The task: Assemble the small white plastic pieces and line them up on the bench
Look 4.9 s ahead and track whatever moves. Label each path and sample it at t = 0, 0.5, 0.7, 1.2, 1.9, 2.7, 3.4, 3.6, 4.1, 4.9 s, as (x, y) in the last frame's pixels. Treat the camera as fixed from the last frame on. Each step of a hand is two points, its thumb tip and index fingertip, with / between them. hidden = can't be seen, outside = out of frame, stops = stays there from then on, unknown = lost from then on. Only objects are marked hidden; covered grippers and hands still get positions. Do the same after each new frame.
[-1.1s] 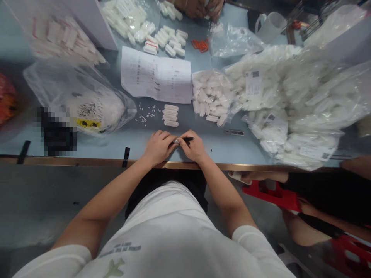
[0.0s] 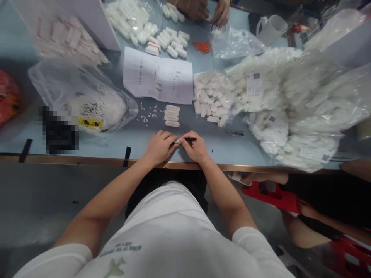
black tweezers: (190, 139) (191, 139) (191, 139) (190, 139) (189, 139) (189, 139) (188, 139) (192, 138) (201, 135) (205, 132)
right hand: (180, 138)/(181, 142) (181, 137)/(182, 141) (181, 138)/(181, 140) (180, 138)/(181, 141) (180, 137)/(180, 141) (179, 139)/(180, 142) (178, 139)/(179, 142) (182, 137)/(182, 140) (193, 131)/(193, 136) (197, 128)/(196, 133)

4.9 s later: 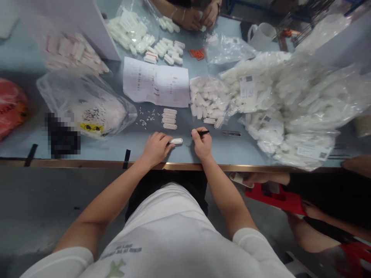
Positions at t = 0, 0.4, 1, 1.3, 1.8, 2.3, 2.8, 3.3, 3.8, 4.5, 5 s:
white oblong plastic piece: (176, 141) (168, 131) stops
white oblong plastic piece: (209, 121) (209, 121) (210, 118) (201, 126) (181, 142) (176, 143) stops
black tweezers: (202, 134) (204, 133) (208, 124) (210, 129) (196, 145) (185, 145) (197, 136) stops
left hand: (173, 143)/(172, 139) (165, 136)/(162, 129) (164, 136)/(161, 130) (162, 134)/(160, 129) (177, 148)/(176, 140) (170, 143)/(169, 138) (144, 127)/(146, 119) (163, 136)/(160, 134) (155, 125)/(156, 121) (158, 114)/(162, 113) (153, 110)/(161, 103)
right hand: (194, 130)/(194, 134) (199, 128)/(194, 135) (209, 123)/(205, 119) (203, 126)/(203, 119) (185, 144)/(185, 139) (182, 145)/(182, 138) (197, 138)/(196, 129) (197, 138)/(194, 132) stops

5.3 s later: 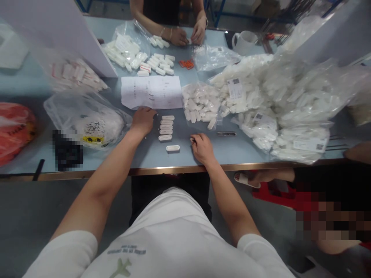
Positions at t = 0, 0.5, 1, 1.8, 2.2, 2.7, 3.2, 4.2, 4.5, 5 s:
handful of tiny white plastic bits: hidden hidden hidden hidden hidden hidden (143, 128) (135, 130) (135, 132) (147, 143)
left hand: (150, 119)/(157, 114) (151, 121)/(156, 120) (143, 128)/(153, 123) (150, 130)/(151, 121) (145, 131)/(151, 129) (145, 130)/(149, 130) (143, 132)/(148, 131) (132, 122)/(131, 125) (126, 121)/(126, 128) (144, 129)/(148, 133)
right hand: (193, 141)/(190, 136) (193, 140)/(190, 137) (193, 140)/(190, 137) (193, 141)/(190, 137) (193, 141)/(190, 137) (195, 141)/(191, 134) (195, 142)/(191, 135) (192, 142)/(190, 137) (192, 141)/(190, 137) (173, 148)/(168, 144)

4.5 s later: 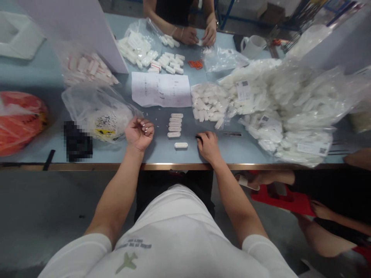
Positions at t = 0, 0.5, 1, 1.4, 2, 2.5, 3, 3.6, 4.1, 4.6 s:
handful of tiny white plastic bits: (145, 127) (157, 138) (152, 136) (154, 139) hidden hidden hidden (163, 145) hidden hidden
left hand: (137, 116)/(137, 122) (154, 124)/(158, 128) (146, 123)/(152, 127) (151, 124)/(156, 132) (179, 144)/(180, 144) (182, 148)/(182, 145) (182, 147)/(182, 144) (167, 140)/(168, 139) (171, 138)/(173, 145) (171, 137)/(169, 149)
right hand: (199, 139)/(197, 135) (183, 144)/(177, 140) (180, 148)/(176, 148) (176, 151)/(175, 154) (188, 143)/(186, 145) (189, 144)/(186, 146) (190, 148)/(184, 145) (179, 147)/(174, 143) (176, 143)/(170, 140) (172, 142)/(172, 143)

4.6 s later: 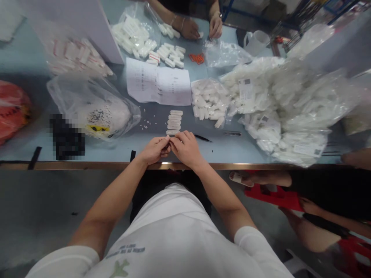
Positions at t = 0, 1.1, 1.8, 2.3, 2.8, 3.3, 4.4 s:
left hand: (170, 136)/(168, 148) (178, 147)/(175, 142) (178, 147)/(176, 143) (178, 146)/(175, 140) (159, 127)/(168, 128) (162, 126)/(176, 125) (171, 136)/(171, 140)
right hand: (171, 141)/(171, 141) (187, 140)/(184, 142) (189, 142)/(185, 141) (190, 145)/(183, 141) (180, 142)/(175, 140) (170, 141)/(171, 141) (191, 140)/(187, 141)

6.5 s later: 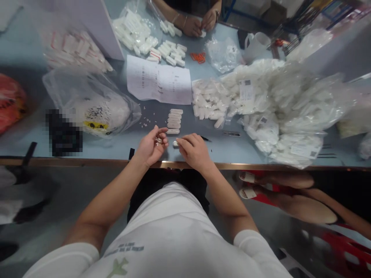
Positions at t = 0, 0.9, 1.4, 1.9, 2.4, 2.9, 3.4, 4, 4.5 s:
handful of tiny white plastic bits: (158, 141) (163, 143) hidden hidden hidden hidden hidden (159, 141) (167, 139)
left hand: (157, 125)/(166, 130) (165, 129)/(169, 132) (177, 147)/(174, 140) (177, 147)/(175, 141) (178, 147)/(175, 143) (177, 147)/(175, 143) (178, 147)/(175, 142) (158, 123)/(167, 129) (160, 122)/(174, 129)
right hand: (180, 144)/(175, 141) (190, 141)/(188, 142) (188, 141)/(184, 141) (184, 142)/(182, 144) (183, 141)/(183, 145) (185, 140)/(183, 139) (187, 147)/(180, 142) (187, 143)/(180, 138) (168, 145)/(166, 146)

